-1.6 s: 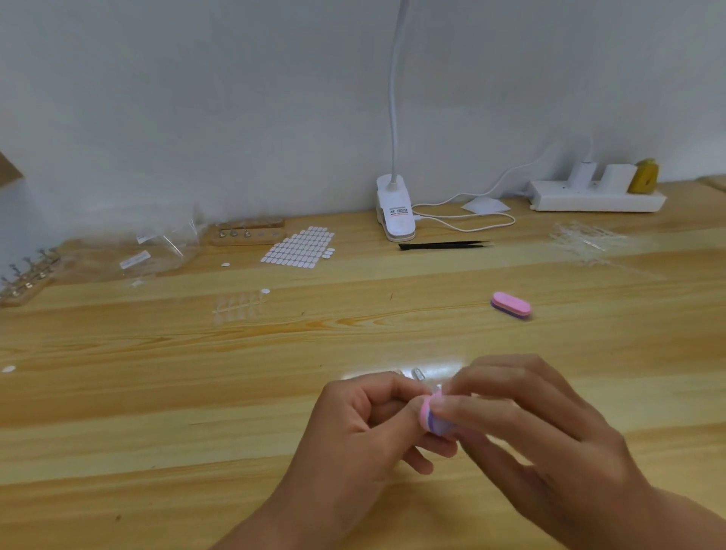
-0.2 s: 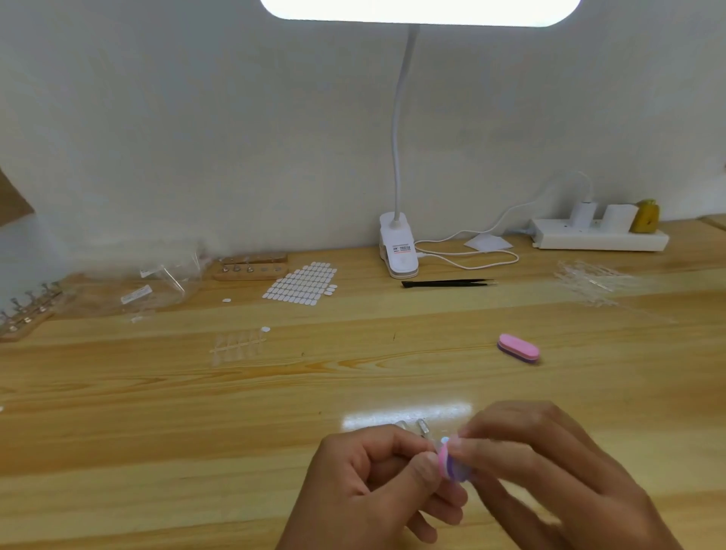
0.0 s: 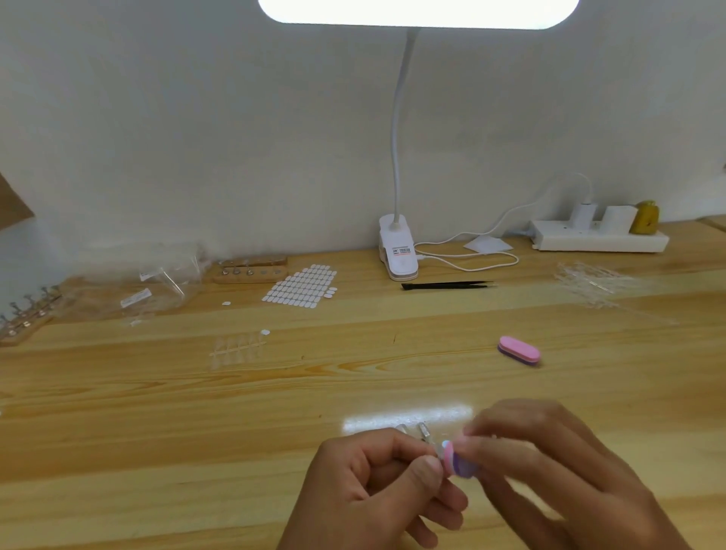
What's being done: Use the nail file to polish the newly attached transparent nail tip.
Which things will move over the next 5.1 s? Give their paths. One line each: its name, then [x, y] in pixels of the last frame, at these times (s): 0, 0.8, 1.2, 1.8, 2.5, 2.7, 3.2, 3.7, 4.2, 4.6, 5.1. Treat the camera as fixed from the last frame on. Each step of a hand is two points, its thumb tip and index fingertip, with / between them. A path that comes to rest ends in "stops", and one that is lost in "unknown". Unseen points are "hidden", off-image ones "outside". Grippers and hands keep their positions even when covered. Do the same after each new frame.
pink and purple nail buffer: [457, 459] [446, 480] [456, 459] [439, 489] [468, 434] [458, 473] [463, 467] [468, 457] [463, 462] [485, 425] [457, 483]
clear nail tip on metal holder: hidden hidden hidden hidden [440, 451] [441, 453] [445, 459] stops
left hand: [452, 465]/[459, 466] [457, 486]/[460, 477] [466, 489]/[463, 485] [459, 492]/[456, 483] [434, 459]/[446, 466] [444, 459]/[460, 477] [441, 459]/[464, 480] [438, 463]/[462, 496] [440, 461]/[462, 494] [438, 459]/[462, 510] [450, 455]/[469, 522]
right hand: [479, 442]/[455, 438] [463, 465]/[432, 466] [462, 443]/[431, 464] [458, 482]/[426, 474] [492, 432]/[469, 413] [472, 463]/[454, 445] [480, 457]/[470, 436] [493, 451]/[464, 433] [490, 456]/[462, 442] [497, 427]/[484, 405] [486, 463]/[462, 442]

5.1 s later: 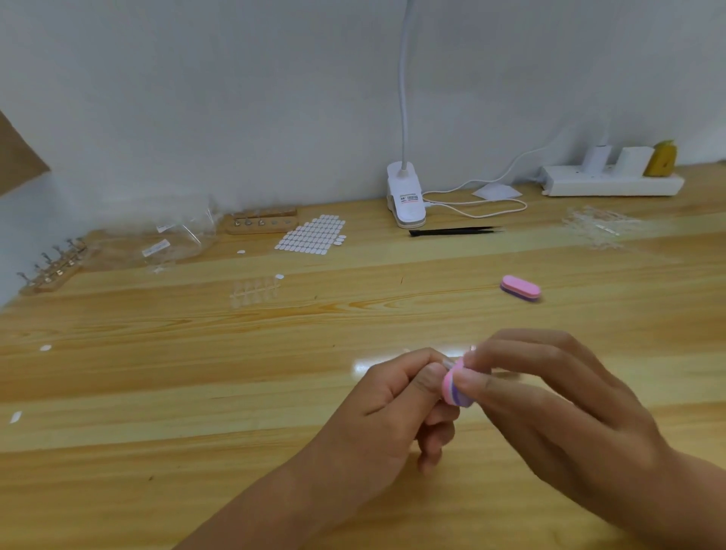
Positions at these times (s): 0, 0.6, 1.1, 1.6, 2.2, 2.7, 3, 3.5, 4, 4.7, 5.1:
pink and purple nail buffer: [456, 386] [457, 389] [480, 355] [460, 393] [478, 347] [474, 347] [462, 366] [467, 354] [463, 365] [461, 350] [463, 348]
left hand: [450, 361]/[464, 408] [453, 365]/[466, 406] [449, 364]/[457, 406] [455, 364]/[469, 414] [443, 359]/[455, 403] [453, 374]/[465, 374] [450, 373]/[463, 367] [447, 376]/[461, 365] [455, 368]/[461, 347] [434, 364]/[446, 348] [442, 368]/[453, 356]
right hand: [483, 372]/[460, 349] [484, 375]/[461, 355] [500, 352]/[481, 332] [489, 376]/[462, 359] [505, 348]/[475, 330] [502, 355]/[463, 328] [495, 365]/[450, 341] [494, 359]/[457, 334] [492, 365]/[455, 344] [489, 354]/[458, 339] [489, 350]/[459, 339]

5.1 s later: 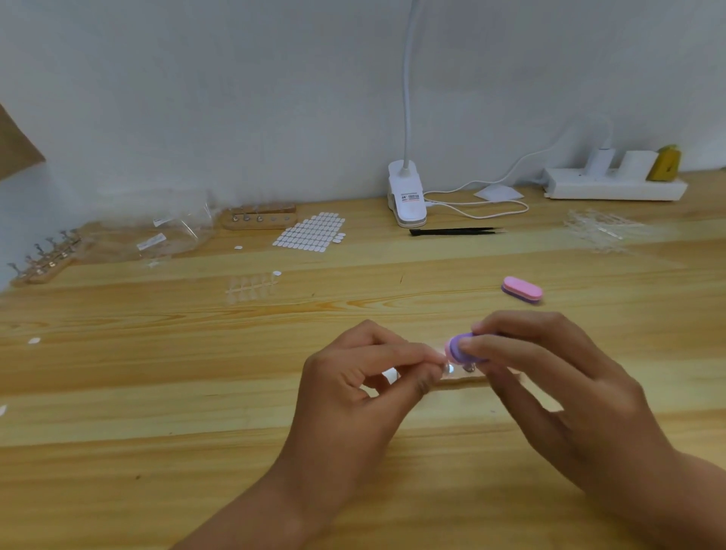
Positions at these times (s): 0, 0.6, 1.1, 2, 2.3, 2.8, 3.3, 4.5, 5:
pink and purple nail buffer: [464, 349] [473, 354] [455, 383] [461, 371] [473, 358] [457, 379] [473, 367] [486, 351] [475, 376]
clear nail tip on metal holder: [439, 359] [440, 354] [446, 360] [440, 364] [441, 362] [445, 363] [450, 369] [450, 372] [452, 377]
left hand: [442, 369]/[454, 357] [442, 362]/[448, 370] [458, 375]/[464, 365] [455, 372]/[461, 378] [456, 370]/[454, 377] [468, 379]/[468, 378] [457, 377]/[465, 385] [448, 370]/[448, 417] [450, 373]/[448, 425]
right hand: [491, 352]/[461, 340] [490, 352]/[471, 333] [472, 373]/[460, 358] [479, 366]/[459, 348] [486, 357]/[466, 341] [478, 373]/[460, 359] [487, 363]/[476, 347] [500, 353]/[486, 329] [488, 369]/[472, 353]

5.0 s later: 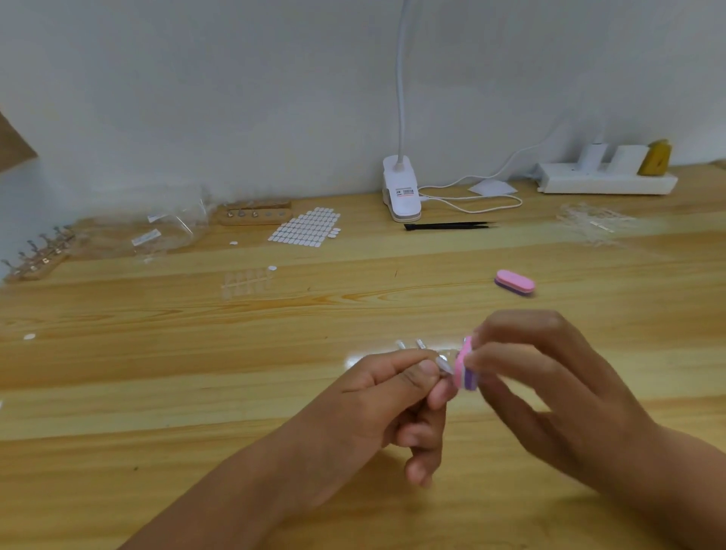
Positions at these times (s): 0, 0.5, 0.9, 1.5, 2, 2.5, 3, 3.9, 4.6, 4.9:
pink and purple nail buffer: [466, 364] [506, 361] [520, 339] [482, 351] [475, 353] [467, 345] [463, 355] [458, 367] [471, 347] [473, 342]
clear nail tip on metal holder: [444, 365] [453, 364] [446, 350] [439, 350] stops
clear nail tip on metal holder: [421, 345] [421, 345] [421, 345] [427, 355] [442, 342] [444, 344] stops
left hand: [442, 361]/[439, 412] [452, 371]/[463, 376] [457, 368]/[445, 316] [429, 353]/[429, 351] [449, 358]/[455, 349] [447, 364]/[456, 354] [454, 375]/[459, 362] [430, 351]/[457, 372] [434, 348]/[456, 380] [438, 352]/[458, 379]
right hand: [479, 358]/[463, 342] [467, 394]/[460, 354] [456, 358]/[462, 341] [434, 367]/[440, 339] [481, 356]/[457, 320] [480, 347]/[470, 335] [476, 353]/[468, 341] [482, 354]/[463, 342] [487, 342]/[472, 328] [489, 344]/[479, 324]

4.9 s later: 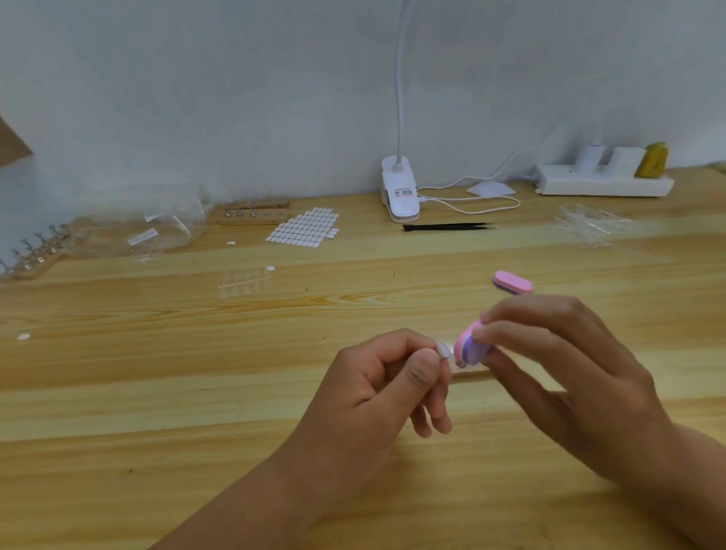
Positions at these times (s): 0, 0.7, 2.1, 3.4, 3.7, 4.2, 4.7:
pink and purple nail buffer: [472, 344] [472, 354] [447, 383] [445, 390] [452, 384] [445, 393] [457, 375]
left hand: [436, 353]/[457, 381] [449, 365]/[462, 358] [441, 359]/[454, 384] [435, 353]/[455, 394] [435, 356]/[449, 399] stops
right hand: [488, 345]/[477, 325] [490, 347]/[470, 331] [474, 371]/[453, 344] [475, 369]/[440, 351] [487, 367]/[450, 347] [476, 373]/[441, 351] [485, 363]/[453, 340]

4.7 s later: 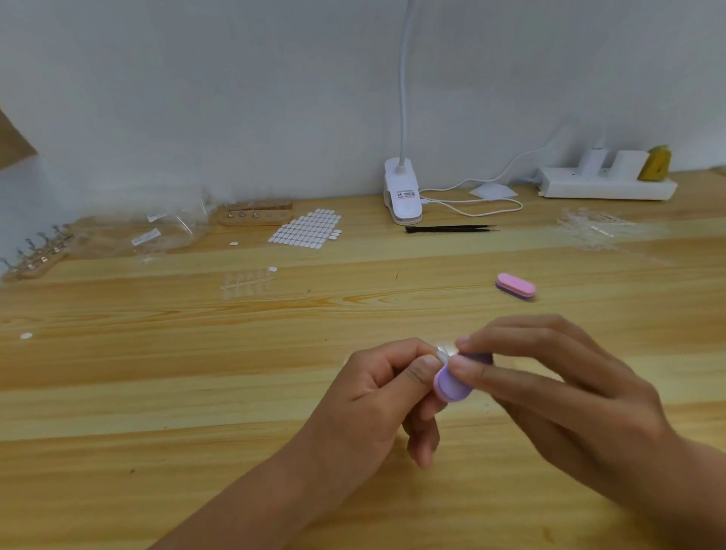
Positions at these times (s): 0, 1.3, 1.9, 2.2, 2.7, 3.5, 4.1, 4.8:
pink and purple nail buffer: [461, 378] [447, 397] [462, 377] [465, 375] [476, 339] [494, 314] [463, 369] [467, 362]
clear nail tip on metal holder: [441, 355] [445, 354] [449, 363] [450, 365] [451, 367] [431, 337] [439, 357] [443, 367]
left hand: [439, 357]/[450, 397] [439, 352]/[462, 373] [443, 362]/[465, 393] [447, 365]/[473, 401] [441, 363]/[454, 407] [424, 348]/[447, 350] [429, 359]/[449, 398] [437, 365]/[450, 407]
right hand: [488, 366]/[456, 342] [482, 375]/[445, 357] [487, 359]/[461, 355] [486, 361]/[474, 344] [498, 342]/[483, 326] [512, 321]/[499, 296] [476, 362]/[464, 339] [497, 353]/[466, 331]

